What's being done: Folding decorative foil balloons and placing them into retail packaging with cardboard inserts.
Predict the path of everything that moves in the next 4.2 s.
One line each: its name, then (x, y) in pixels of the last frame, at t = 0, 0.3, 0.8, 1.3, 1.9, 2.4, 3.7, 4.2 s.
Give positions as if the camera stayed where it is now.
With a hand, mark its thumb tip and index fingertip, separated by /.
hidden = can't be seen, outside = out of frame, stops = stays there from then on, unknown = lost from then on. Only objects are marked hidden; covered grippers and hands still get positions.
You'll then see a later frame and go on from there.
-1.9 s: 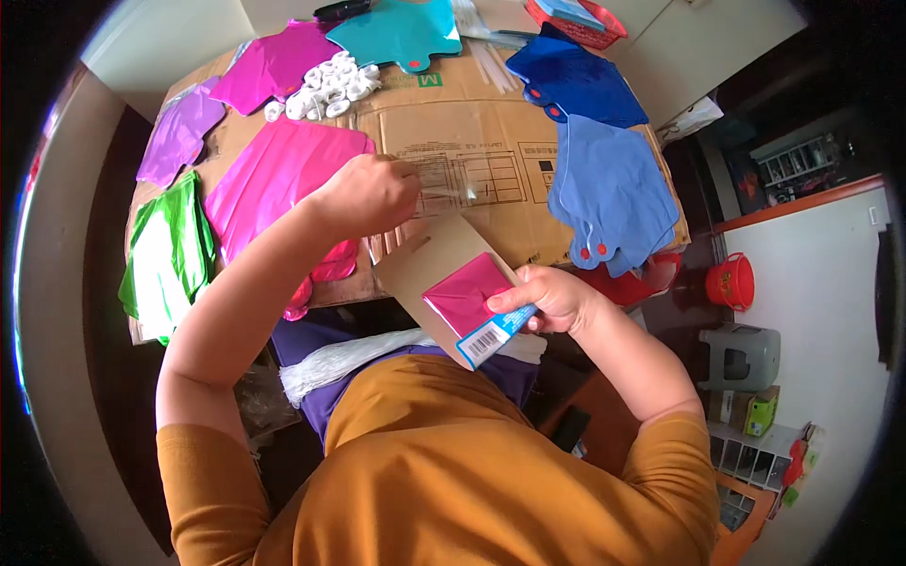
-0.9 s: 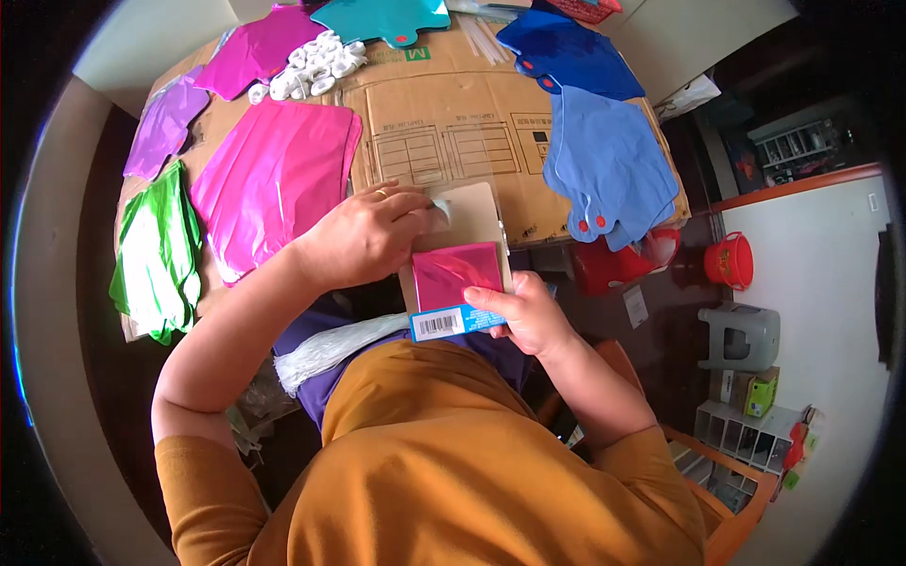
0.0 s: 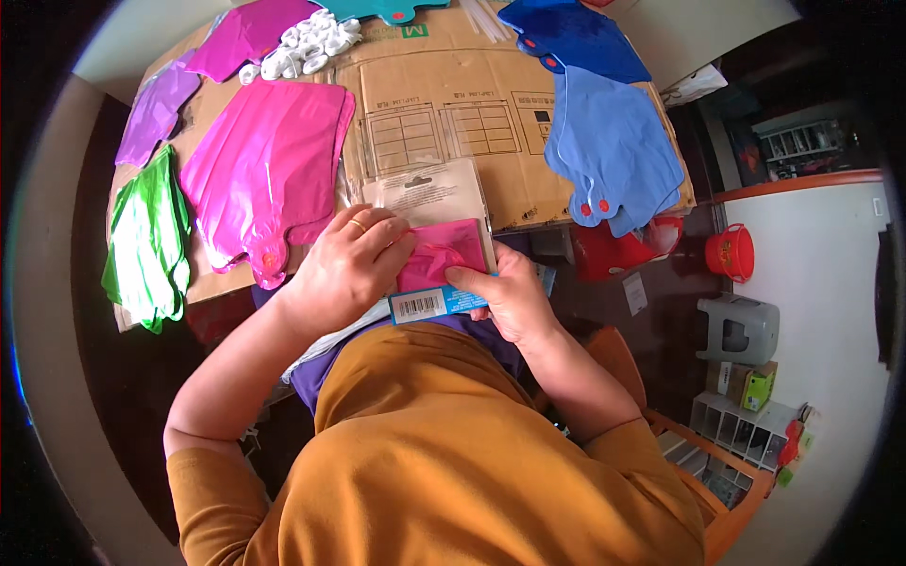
cardboard insert with folded pink balloons: (432, 243) (434, 235) (443, 225) (435, 204) (425, 207) (435, 217) (441, 200) (433, 199)
clear plastic packaging bag: (426, 224) (431, 234) (441, 226) (433, 205) (423, 208) (434, 218) (441, 201) (434, 200)
left hand: (390, 263)/(411, 238) (367, 307)/(368, 281) (419, 258)/(431, 254) (416, 255)/(440, 248) (412, 270)/(427, 265) (408, 269)/(424, 268) (445, 265)/(458, 238) (440, 265)/(453, 239)
right hand: (450, 268)/(450, 255) (452, 259)/(452, 247) (477, 304)/(476, 274) (480, 260)/(470, 244) (467, 271)/(464, 245) (480, 258)/(481, 253) (479, 252)/(475, 251) (473, 248)/(472, 253)

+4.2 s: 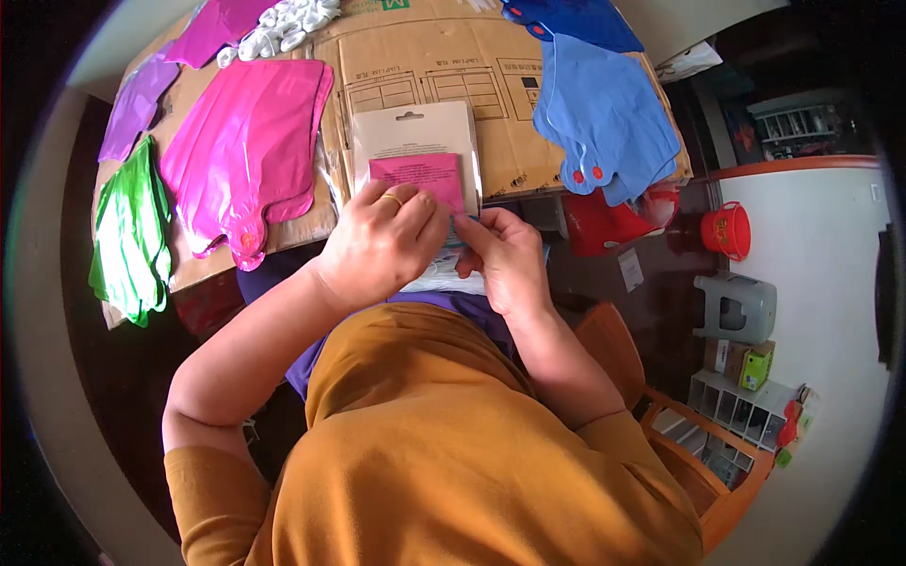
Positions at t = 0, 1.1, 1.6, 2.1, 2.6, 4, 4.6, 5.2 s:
cardboard insert with folded pink balloons: (416, 170) (414, 170) (414, 170) (418, 170) (419, 171) (439, 170) (435, 172) (422, 178)
clear plastic packaging bag: (416, 170) (414, 170) (414, 171) (418, 170) (419, 171) (439, 172) (434, 173) (423, 182)
left hand: (424, 237)/(437, 209) (437, 231)/(441, 212) (438, 234)/(440, 217) (384, 234)/(390, 207) (393, 228)/(386, 222) (380, 218)/(388, 190) (375, 233)/(394, 195) (408, 255)/(418, 246)
right hand: (459, 219)/(458, 225) (447, 231)/(450, 236) (450, 232)/(455, 234) (460, 216)/(454, 226) (437, 224)/(436, 214) (443, 230)/(447, 216) (442, 229)/(445, 219) (451, 237)/(450, 232)

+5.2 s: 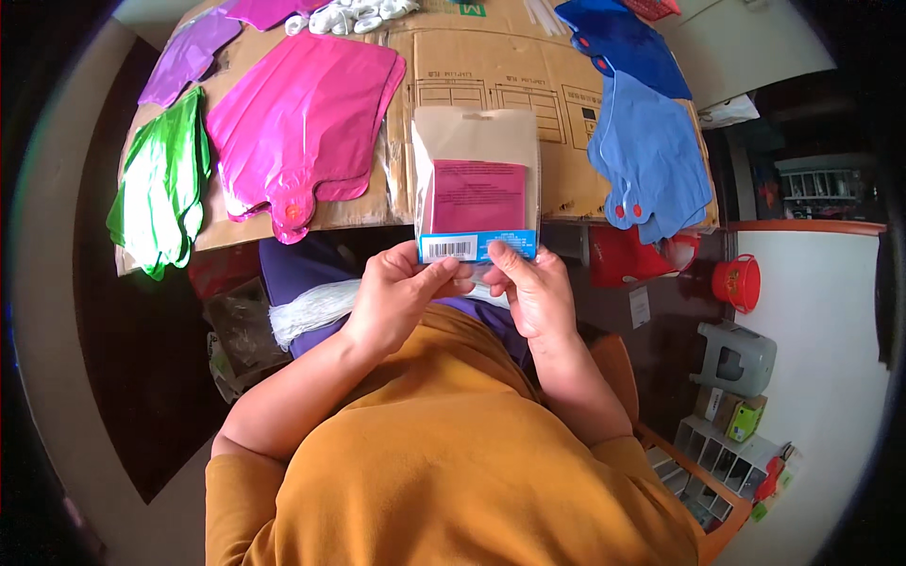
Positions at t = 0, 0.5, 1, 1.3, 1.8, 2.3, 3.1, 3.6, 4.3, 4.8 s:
cardboard insert with folded pink balloons: (477, 185) (474, 187) (465, 196) (467, 197) (464, 209) (472, 190) (467, 177) (467, 156) (465, 135) (465, 135)
clear plastic packaging bag: (477, 190) (475, 191) (466, 201) (467, 202) (465, 212) (472, 198) (465, 182) (467, 163) (463, 136) (463, 136)
left hand: (452, 257)/(461, 250) (423, 252)/(404, 247) (462, 178)/(457, 113) (482, 187)/(478, 105) (459, 121)/(448, 134) (454, 97)/(447, 105) (480, 187)/(476, 139) (478, 233)/(522, 175) (474, 186)/(495, 132) (473, 185)/(477, 165)
right hand: (496, 247)/(493, 242) (501, 254)/(494, 242) (495, 258)/(489, 250) (496, 258)/(491, 250) (503, 266)/(496, 260) (502, 251)/(496, 245) (506, 234)/(494, 240) (510, 217)/(502, 233) (541, 23)/(551, 26) (585, 253)/(594, 249)

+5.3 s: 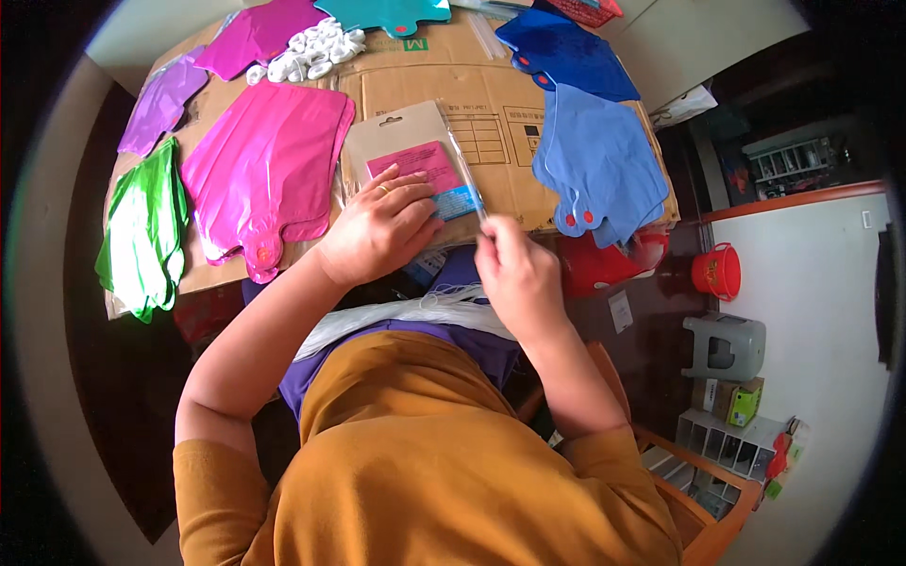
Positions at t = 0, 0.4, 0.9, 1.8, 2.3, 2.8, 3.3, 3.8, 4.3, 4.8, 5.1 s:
cardboard insert with folded pink balloons: (413, 167) (413, 167) (413, 167) (413, 167) (410, 177) (450, 232) (685, 163) hidden hidden hidden hidden
clear plastic packaging bag: (416, 171) (416, 171) (423, 180) (423, 184) (407, 173) (447, 226) (687, 159) hidden hidden hidden hidden
thin translucent straw: (467, 178) (446, 149) (460, 166) (460, 166) (444, 157) (488, 224) hidden hidden hidden hidden hidden
pink star foil balloon: (268, 166) (268, 166) (268, 166) (268, 166) (268, 166) (268, 166) (268, 166) (268, 166) (264, 159) (269, 139) outside
left hand: (431, 222)/(432, 205) (426, 229)/(429, 207) (417, 241)/(437, 221) (401, 261)/(422, 229) (387, 232)/(400, 208) (420, 296)/(443, 271) (383, 245)/(399, 223) (251, 275)/(259, 238) (250, 263)/(256, 233) (253, 208)/(240, 191) (261, 224)/(245, 185)
right hand: (483, 240)/(490, 231) (483, 189)/(488, 178) (496, 243)/(498, 229) (534, 282)/(541, 251) (459, 220)/(492, 224) (510, 280)/(509, 247) (674, 234)/(665, 230) (664, 225)/(660, 223) (299, 238)/(282, 223) (286, 165)/(299, 170) outside

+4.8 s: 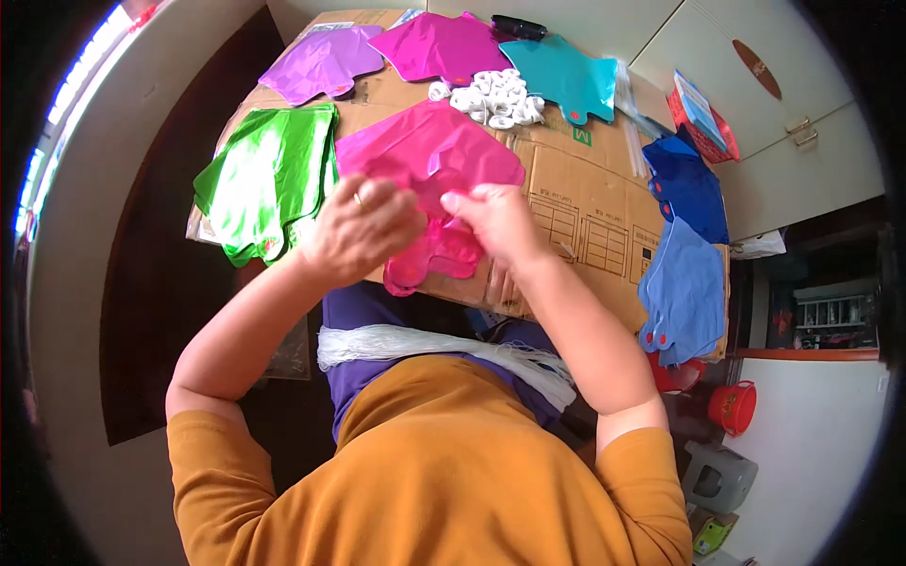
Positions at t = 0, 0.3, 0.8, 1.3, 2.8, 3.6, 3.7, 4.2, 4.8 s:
pink star foil balloon: (429, 158) (631, 67) (574, 211) (569, 218) stops
green star foil balloon: (268, 177) (268, 177) (268, 177) (260, 169) (254, 174) (273, 65) outside (303, 53) (317, 52)
left hand: (412, 223)/(411, 203) (410, 239)/(407, 196) (284, 239)/(288, 205) (274, 262)/(277, 236) (270, 250)/(271, 240) (274, 226)/(261, 197) (271, 223)/(256, 198) (335, 107)/(345, 94) (335, 94)/(336, 89)
right hand: (452, 198)/(459, 207) (681, 120)/(686, 110) (556, 309)/(574, 276) (283, 204)/(281, 202) (296, 218)/(283, 219) (314, 32)/(333, 32) outside (347, 71)/(332, 74) (356, 62)/(343, 63)

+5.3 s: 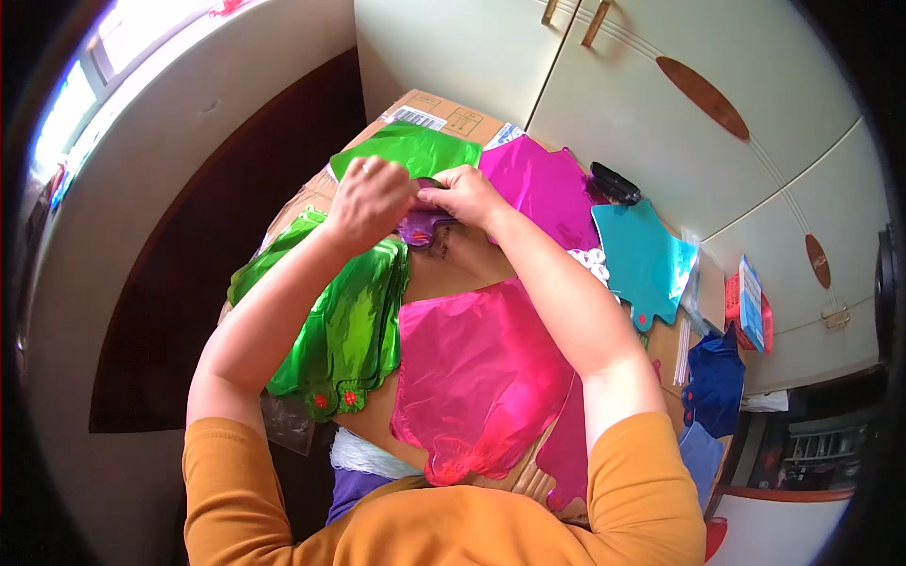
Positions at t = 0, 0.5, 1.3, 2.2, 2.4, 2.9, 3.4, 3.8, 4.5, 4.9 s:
green star foil balloon: (408, 153) (569, 43) (549, 172) (551, 169) (551, 167) (616, 208) (673, 253) (665, 256) hidden hidden
lavender star foil balloon: (422, 198) (599, 51) (548, 213) (553, 203) (565, 208) (595, 221) (625, 236) (615, 228) (782, 334) (842, 396)
magenta star foil balloon: (541, 187) (541, 187) (541, 187) (544, 226) (553, 223) (733, 152) (634, 271) (656, 286) (742, 268) (833, 359)
teal star foil balloon: (644, 259) (644, 259) (644, 259) (644, 259) (644, 259) (644, 259) (644, 259) (635, 266) (715, 208) (804, 406)
left hand: (414, 207)/(414, 192) (460, 223)/(463, 206) (536, 232)/(534, 228) (539, 211)/(540, 200) (545, 215)/(547, 211) (534, 231)/(520, 215) (618, 318)/(632, 315) (631, 301)/(631, 293) (630, 301)/(625, 271) (681, 389)/(698, 387)
right hand: (421, 194)/(428, 198) (624, 75)/(619, 76) (548, 227)/(547, 231) (545, 216)/(543, 209) (542, 211)/(540, 200) (778, 151)/(774, 156) (651, 288)/(650, 283) (650, 285)/(647, 279) (755, 233)/(754, 234) (829, 410)/(829, 409)

